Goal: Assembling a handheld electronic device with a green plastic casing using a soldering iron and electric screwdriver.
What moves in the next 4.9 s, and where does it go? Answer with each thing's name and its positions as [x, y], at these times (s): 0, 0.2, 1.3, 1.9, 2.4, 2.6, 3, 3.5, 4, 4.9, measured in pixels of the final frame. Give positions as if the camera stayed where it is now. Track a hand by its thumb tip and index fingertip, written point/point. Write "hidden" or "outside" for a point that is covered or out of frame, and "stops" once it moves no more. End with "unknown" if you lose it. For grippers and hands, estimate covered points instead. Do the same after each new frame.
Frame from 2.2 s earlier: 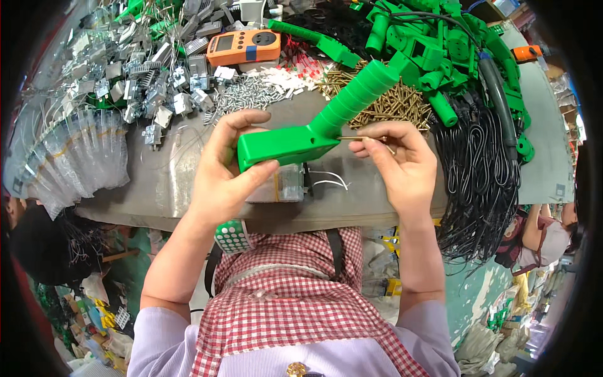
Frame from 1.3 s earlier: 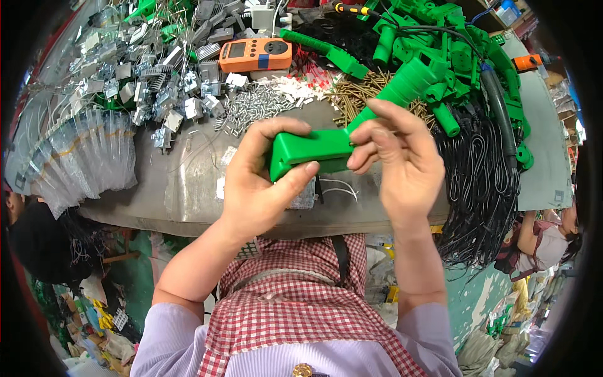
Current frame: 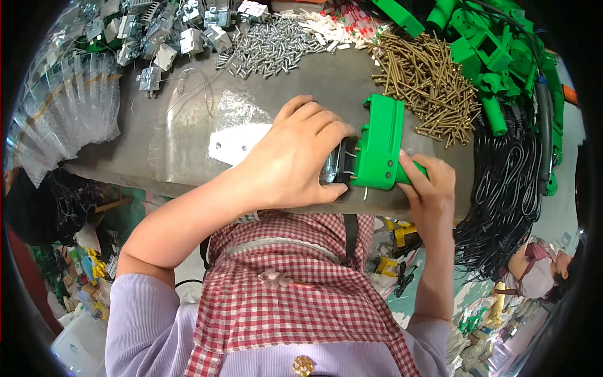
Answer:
green plastic casing half: [384, 156] [387, 149] [358, 160] stops
bubble-wrapped metal heating blade: [254, 146] [251, 148] [244, 152] [236, 145] [228, 146] [225, 148] [232, 151] [235, 148] [286, 152] [296, 155]
dark electric screwdriver: [545, 127] [545, 127] [551, 125] [481, 167] [466, 191] [465, 187] [457, 183] [469, 189] [460, 213] [449, 210]
left hand: [335, 184]/[352, 130] [326, 187]/[347, 131] [332, 182]/[331, 134] [320, 187]/[330, 134] [317, 189]/[326, 137] [316, 189]/[324, 136] [320, 198]/[325, 137] [324, 200]/[324, 129] [319, 183]/[313, 131] [324, 184]/[323, 132]
right hand: [403, 183]/[401, 151] [420, 185]/[409, 146] [541, 147]/[551, 144] [512, 171]/[504, 139] [499, 198]/[495, 165] [498, 192]/[491, 160] [493, 190]/[488, 165] [507, 193]/[503, 161] [502, 224]/[498, 182] [486, 222]/[484, 195]

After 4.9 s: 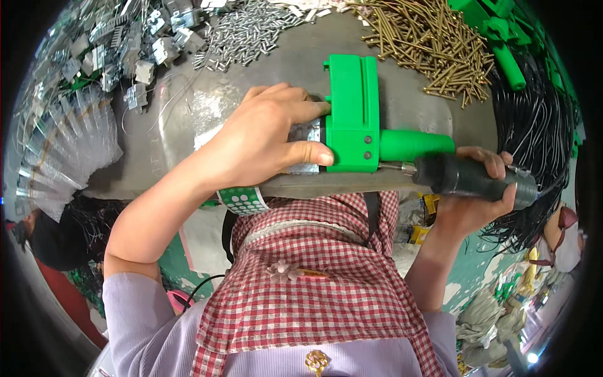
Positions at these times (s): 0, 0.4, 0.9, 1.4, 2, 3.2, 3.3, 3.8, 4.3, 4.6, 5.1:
green plastic casing half: [360, 132] [360, 132] [360, 132] [360, 132] [360, 132] [333, 152] [336, 147] [320, 143] [329, 135] stops
bubble-wrapped metal heating blade: [300, 137] [303, 135] [288, 137] [285, 130] [285, 130] [252, 124] [248, 128] [220, 141] stops
dark electric screwdriver: [473, 180] [473, 178] [534, 138] [549, 115] hidden hidden hidden hidden hidden hidden hidden
left hand: [329, 166]/[322, 108] [333, 169]/[325, 108] [313, 153]/[306, 106] [233, 208]/[220, 198] [262, 202]/[264, 190] [243, 152]/[246, 133] [265, 171]/[264, 140] [305, 170]/[312, 159] [312, 167]/[309, 108] [317, 162]/[311, 105] [311, 133]/[312, 90]
right hand: [514, 192]/[510, 160] [514, 189]/[509, 160] [561, 132]/[538, 105] [543, 68]/[542, 50] [273, 200]/[272, 190] [395, 148]/[391, 136] [400, 137]/[392, 127] [350, 139]/[339, 121] [328, 25]/[339, 23] outside outside

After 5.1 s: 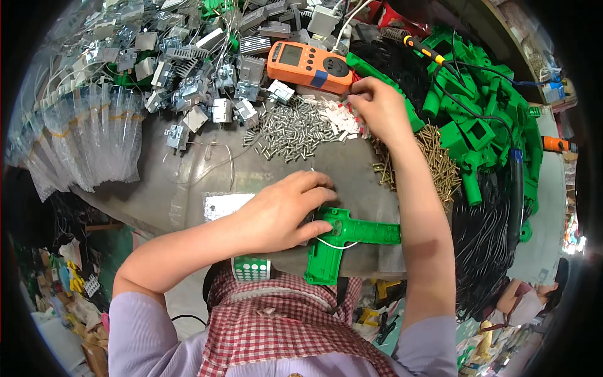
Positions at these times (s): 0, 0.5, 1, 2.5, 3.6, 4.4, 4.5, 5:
green plastic casing half: [339, 235] [339, 235] [339, 235] [339, 235] [326, 242] stops
red-wired indicator light: hidden hidden hidden [318, 302] [345, 221] [357, 217] stops
red-wired indicator light: hidden hidden hidden hidden [377, 225] [401, 230] [391, 239] [384, 239]
left hand: [324, 228]/[332, 197] [323, 228]/[327, 204] [323, 228]/[329, 203] [283, 313]/[267, 302] [316, 222]/[323, 217] [319, 218]/[318, 214] [322, 218]/[319, 214] [324, 227]/[318, 214]
right hand: [352, 99]/[352, 91] [364, 115]/[362, 110] [363, 131]/[375, 127] [361, 300]/[364, 294] [346, 225]/[350, 221] [375, 233]/[370, 228] [366, 237]/[365, 226] [357, 238]/[360, 228]

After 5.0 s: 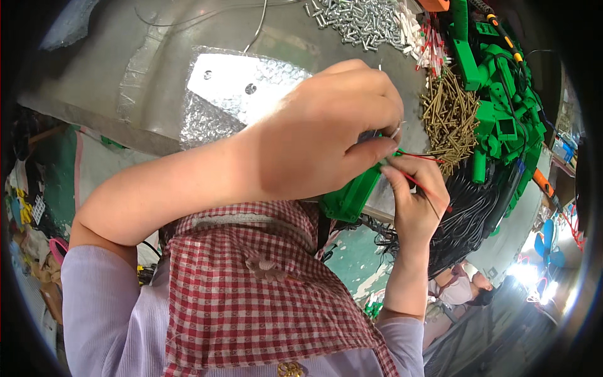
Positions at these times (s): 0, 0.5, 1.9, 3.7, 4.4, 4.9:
green plastic casing half: [363, 184] [363, 184] [303, 227] [347, 160] [355, 163] [356, 170]
bubble-wrapped metal heating blade: [250, 90] [250, 90] [215, 111] [227, 90] [277, 137] [277, 137]
red-wired indicator light: [417, 155] [417, 155] hidden [419, 147] [430, 170] [438, 162]
red-wired indicator light: [416, 184] [411, 154] hidden [394, 124] [399, 150] [402, 171]
left hand: [378, 150]/[385, 130] [382, 158]/[391, 146] [307, 228]/[337, 200] [363, 128]/[364, 120] [320, 213]/[326, 213] [379, 121]/[376, 115]
right hand: [383, 170]/[392, 160] [374, 161]/[385, 153] [353, 295]/[371, 295] [370, 152]/[378, 145] [373, 153]/[377, 147] [379, 145]/[383, 139]

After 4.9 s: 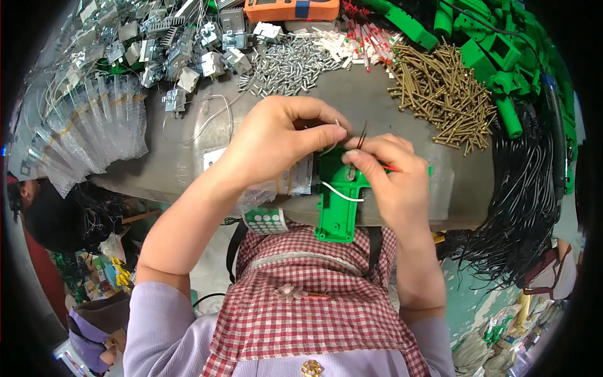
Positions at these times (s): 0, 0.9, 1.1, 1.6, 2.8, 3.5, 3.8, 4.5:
red-wired indicator light: [363, 143] [384, 158] [383, 157] [380, 152] hidden [382, 159] [385, 159] [367, 174]
red-wired indicator light: [388, 169] [390, 160] [389, 159] [386, 154] hidden [390, 159] [391, 161] hidden
left hand: [338, 138]/[341, 134] [346, 137]/[341, 136] [347, 138]/[340, 136] [319, 140]/[334, 117] [355, 142]/[333, 136] [322, 138]/[327, 116] [322, 138]/[311, 120] [324, 153]/[307, 145]
right hand: [348, 157]/[354, 150] [348, 148]/[352, 158] [346, 150]/[353, 158] [343, 151]/[349, 150] [373, 144]/[376, 140] [343, 152]/[344, 144] [344, 146]/[344, 141] [336, 145]/[343, 142]

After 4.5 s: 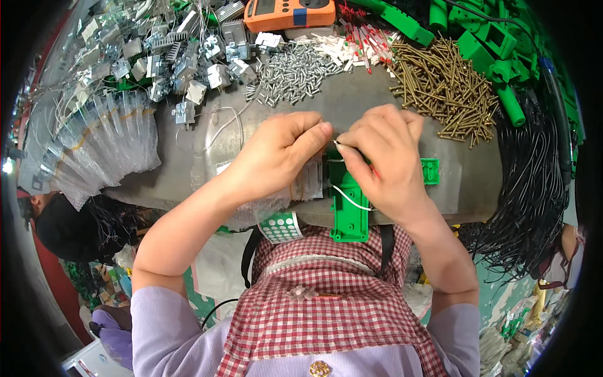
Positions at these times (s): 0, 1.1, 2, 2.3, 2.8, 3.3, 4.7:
red-wired indicator light: [374, 173] hidden [384, 162] [383, 162] [384, 159] hidden [357, 159]
red-wired indicator light: hidden hidden [393, 164] [391, 164] [393, 159] hidden [361, 154]
small white insulating sleeve: hidden hidden [316, 139] [317, 141] [339, 146] [314, 143] [340, 150]
left hand: [332, 156]/[316, 149] [322, 62]/[318, 56] [308, 144]/[308, 130] [316, 151]/[315, 136] [314, 147]/[320, 134] [287, 127]/[276, 144] [372, 115]/[364, 107]
right hand: [343, 147]/[350, 144] [341, 164]/[345, 150] [342, 154]/[345, 149] [337, 156]/[342, 151] [344, 161]/[351, 157] [339, 159]/[349, 145] [400, 129]/[393, 127]

